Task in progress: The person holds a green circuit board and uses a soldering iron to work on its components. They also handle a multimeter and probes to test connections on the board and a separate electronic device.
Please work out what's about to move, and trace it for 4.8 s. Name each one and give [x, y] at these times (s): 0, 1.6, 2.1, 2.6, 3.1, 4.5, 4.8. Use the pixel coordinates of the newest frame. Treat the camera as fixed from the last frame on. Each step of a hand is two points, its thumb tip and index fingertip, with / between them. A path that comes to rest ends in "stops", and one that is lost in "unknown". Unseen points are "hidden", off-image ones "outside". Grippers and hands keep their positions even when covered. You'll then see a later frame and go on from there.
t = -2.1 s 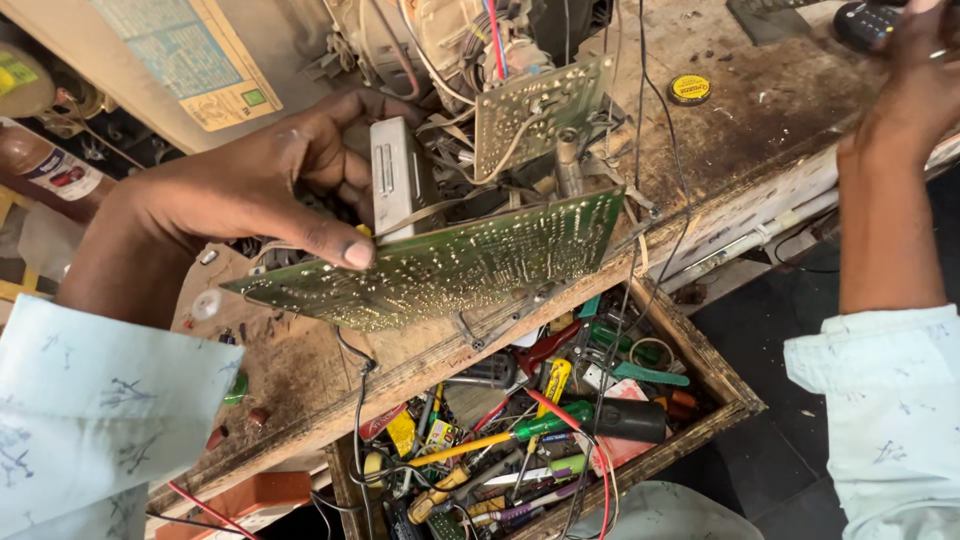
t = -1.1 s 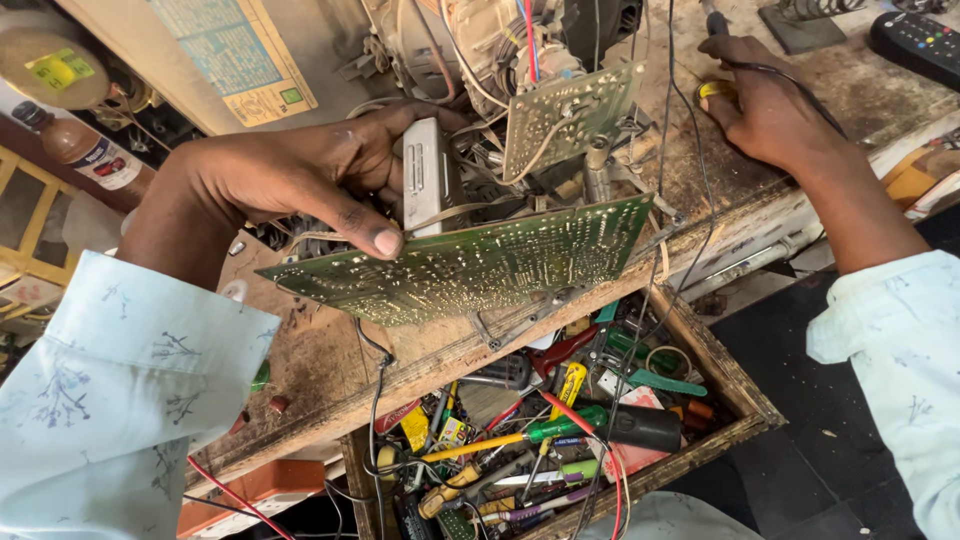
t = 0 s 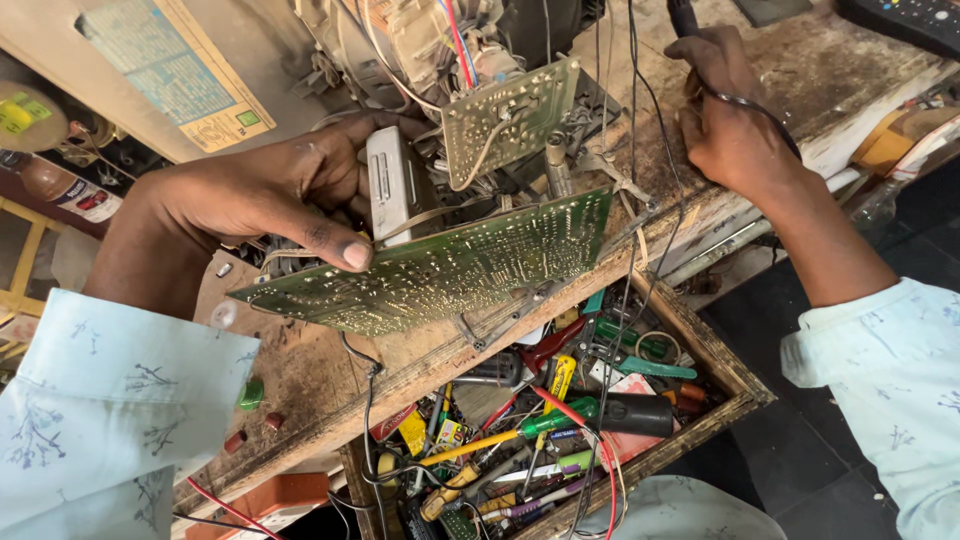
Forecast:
large green circuit board: [442, 270] [476, 261] [455, 254] [466, 246] [454, 253] stops
black-handled soldering iron: [682, 18] hidden [644, 286] [575, 306] [570, 307] [561, 306] [541, 337]
left hand: [363, 264]/[431, 145] [384, 246]/[425, 118] [386, 239]/[422, 123] [402, 222]/[400, 111] [381, 239]/[421, 122] [379, 235]/[419, 199] [394, 229]/[421, 191]
right hand: [681, 116]/[671, 54] [763, 208]/[774, 199] [704, 325]/[711, 302] [622, 346]/[642, 325] [612, 356]/[629, 320] [608, 357]/[613, 316] [576, 396]/[592, 342]

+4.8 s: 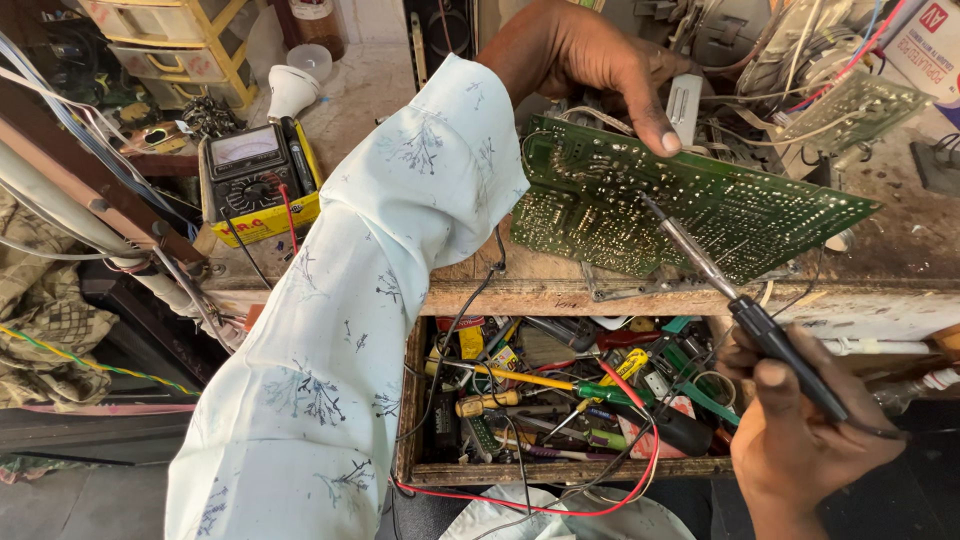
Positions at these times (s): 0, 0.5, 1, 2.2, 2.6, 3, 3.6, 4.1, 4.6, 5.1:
black-handled soldering iron: [742, 307] [746, 309] [742, 313] [760, 296] [749, 302] [621, 333] [644, 328] [737, 319] [732, 311] [731, 313]
left hand: [662, 158]/[657, 146] [663, 162]/[688, 78] [661, 166]/[658, 150] [663, 167]/[666, 146] [662, 168]/[681, 134] [669, 162]/[670, 146] [651, 179]/[662, 161] [667, 177]/[701, 102] [673, 173]/[713, 133] [677, 170]/[702, 111]
right hand: [766, 364]/[783, 332] [774, 355]/[785, 331] [773, 362]/[783, 341] [818, 346]/[794, 318] [804, 346]/[781, 324] [671, 357]/[653, 341] [696, 346]/[678, 335] [773, 379]/[784, 360] [773, 366]/[771, 341] [760, 366]/[769, 342]

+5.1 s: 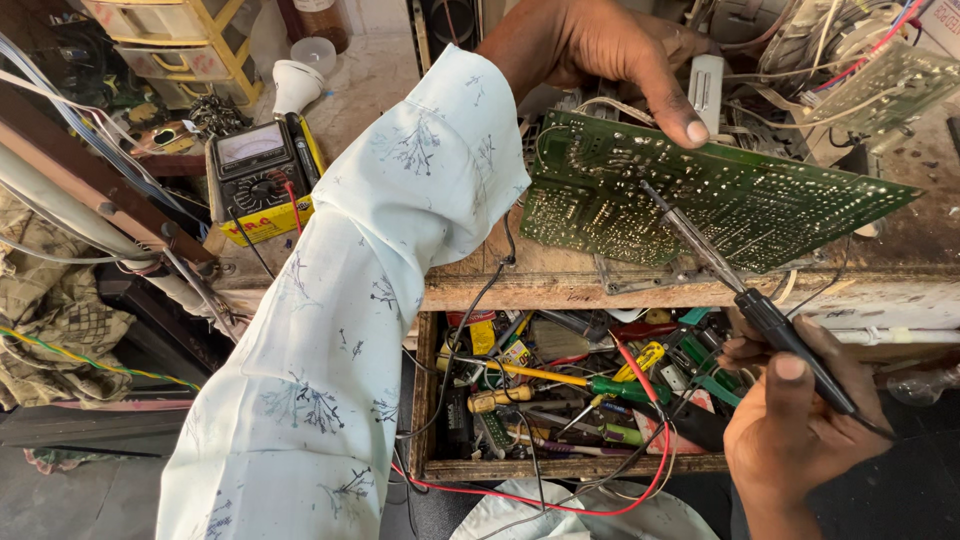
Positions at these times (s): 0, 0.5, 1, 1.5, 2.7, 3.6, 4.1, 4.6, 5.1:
black-handled soldering iron: [749, 300] [743, 304] [740, 310] [710, 322] [700, 325] [750, 306] [757, 300] [746, 310] [755, 306]
left hand: [689, 150]/[716, 87] [681, 150]/[704, 107] [691, 150]/[718, 123] [687, 150]/[730, 110] [694, 152]/[702, 117] [690, 144]/[696, 63] [696, 148]/[732, 90] [695, 156]/[698, 147] [701, 152]/[674, 134]
right hand: [779, 355]/[789, 329] [779, 364]/[785, 337] [775, 363]/[777, 343] [720, 375]/[742, 347] [694, 383]/[727, 366] [790, 363]/[788, 336] [804, 351]/[795, 333] [788, 363]/[802, 340] [799, 356]/[797, 338]

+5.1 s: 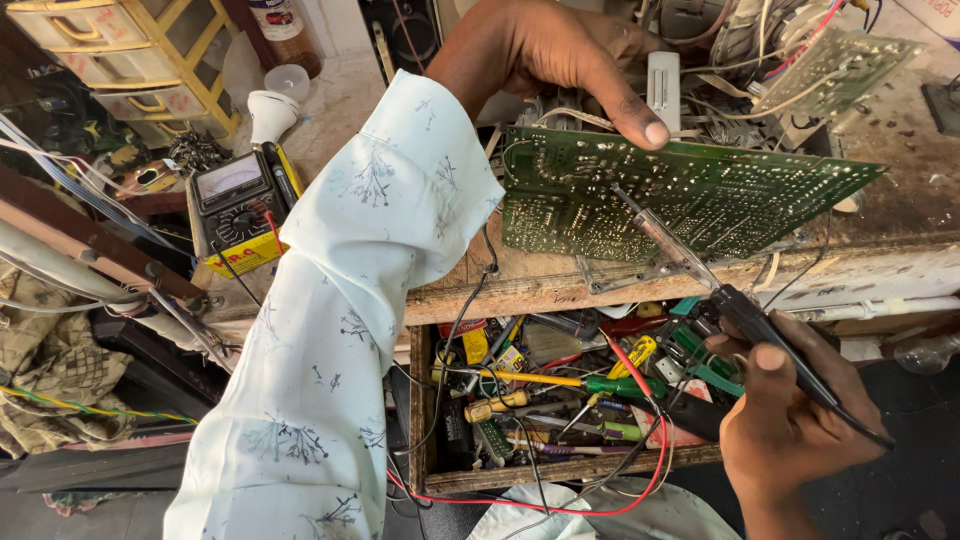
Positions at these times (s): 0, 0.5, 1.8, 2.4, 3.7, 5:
black-handled soldering iron: [725, 295] [732, 292] [737, 274] [602, 315] [933, 218] [761, 286]
left hand: [652, 150]/[631, 132] [637, 157]/[668, 107] [643, 157]/[671, 116] [651, 157]/[631, 142] [639, 153]/[678, 110] [644, 153]/[678, 114]
right hand: [768, 343]/[769, 323] [785, 343]/[780, 326] [801, 314]/[779, 308] [649, 329]/[639, 328] outside/[953, 241] [829, 336]/[820, 319]

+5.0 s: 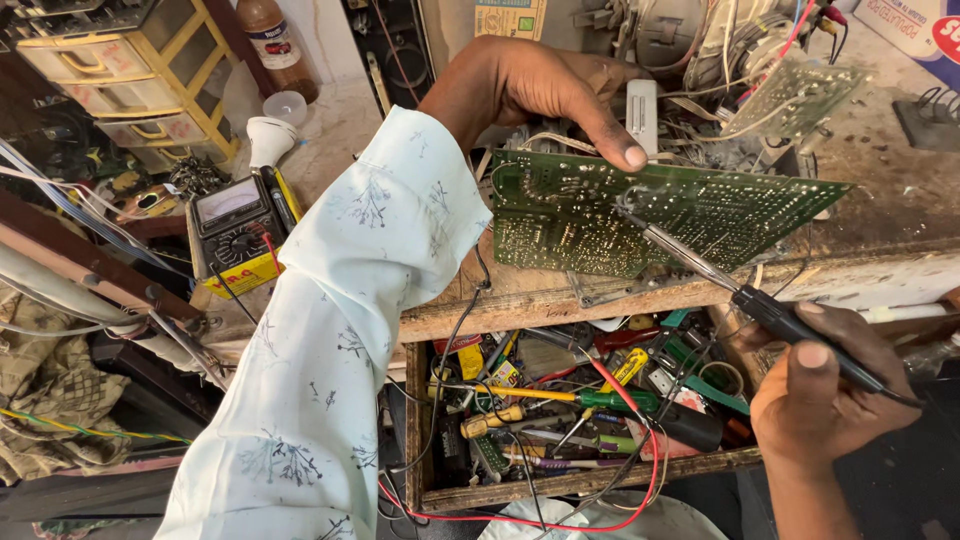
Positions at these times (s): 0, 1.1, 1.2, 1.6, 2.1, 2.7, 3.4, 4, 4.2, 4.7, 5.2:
black-handled soldering iron: [746, 297] [717, 322] [720, 320] [713, 326] [712, 324] [717, 323] [725, 320] stops
left hand: [625, 171]/[659, 132] [640, 165]/[670, 116] [638, 167]/[670, 124] [635, 166]/[656, 123] [638, 166]/[644, 113] [644, 168]/[663, 115] [639, 171]/[660, 127] [636, 170]/[642, 123] [635, 170]/[644, 108] [638, 173]/[656, 127] [643, 172]/[660, 131]
right hand: [812, 345]/[804, 328] [759, 373]/[759, 350] [760, 372]/[758, 350] [756, 373]/[757, 350] [762, 376]/[763, 350] [767, 371]/[764, 350] [776, 369]/[767, 345] [784, 368]/[770, 347] [789, 367]/[777, 338] [789, 364]/[772, 340] [787, 365]/[768, 342]

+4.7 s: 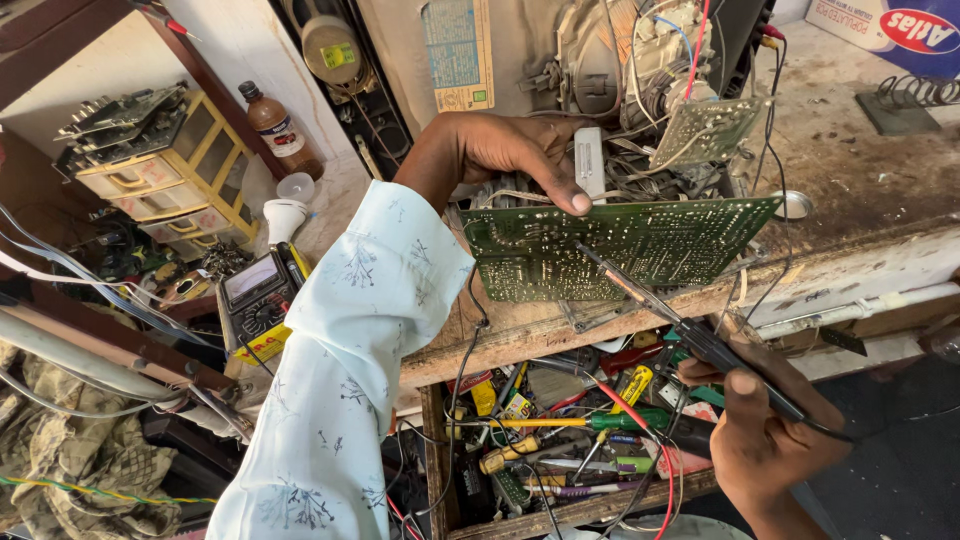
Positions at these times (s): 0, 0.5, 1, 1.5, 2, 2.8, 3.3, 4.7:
large green circuit board: [607, 249] [610, 249] [611, 250] [611, 249] [611, 248] [610, 249] [605, 262] [665, 312]
black-handled soldering iron: [686, 327] [685, 327] [678, 334] [669, 333] [665, 330] [690, 308] outside hidden
left hand: [575, 210]/[599, 163] [577, 209]/[601, 166] [575, 210]/[604, 165] [576, 209]/[605, 161] [576, 208]/[602, 157] [573, 206]/[587, 167] [566, 246]/[598, 126] [583, 309]/[641, 221]
right hand: [742, 367]/[730, 345] [739, 368]/[726, 348] [731, 374]/[727, 354] [723, 377]/[722, 356] [714, 374]/[716, 343] [763, 338]/[730, 325] outside [769, 293]/[750, 276]

